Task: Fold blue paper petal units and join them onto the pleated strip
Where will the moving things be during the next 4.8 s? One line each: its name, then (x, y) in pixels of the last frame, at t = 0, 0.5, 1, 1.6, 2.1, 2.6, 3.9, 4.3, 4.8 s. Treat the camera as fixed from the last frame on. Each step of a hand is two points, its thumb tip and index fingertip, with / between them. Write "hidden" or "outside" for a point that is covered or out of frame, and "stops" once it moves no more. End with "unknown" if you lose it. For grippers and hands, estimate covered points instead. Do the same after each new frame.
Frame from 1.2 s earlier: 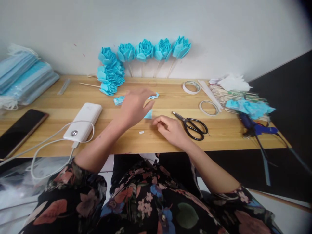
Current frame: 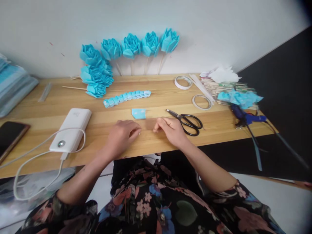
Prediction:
thin white tape roll: (201, 102) (201, 102) (196, 99) (176, 106) (171, 93) (165, 91) (172, 96) stops
black scissors: (185, 122) (185, 122) (185, 122) (185, 122) (182, 121) (196, 118) (187, 119) (186, 117) (195, 118)
left hand: (139, 129)/(139, 132) (146, 132)/(150, 121) (161, 122)/(168, 115) (170, 112)/(171, 113) (164, 98)/(160, 105) (161, 93)/(161, 99) (167, 104)/(167, 104) (167, 106)/(168, 104) (167, 105)/(165, 109)
right hand: (156, 118)/(153, 129) (195, 108)/(184, 107) (200, 104)/(197, 105) (184, 103)/(175, 102) (187, 125)/(183, 118) (195, 118)/(180, 111) (193, 114)/(166, 125) (189, 112)/(168, 124) (190, 118)/(168, 117)

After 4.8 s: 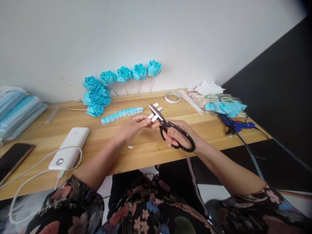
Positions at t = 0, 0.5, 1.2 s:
thin white tape roll: (156, 113) (171, 115) (175, 118)
black scissors: (172, 131) (200, 146) (175, 136)
left hand: (152, 120)/(153, 124) (173, 122)/(174, 122) (144, 112)/(145, 110)
right hand: (165, 131)/(152, 131) (194, 150)/(187, 140) (175, 139)/(166, 134)

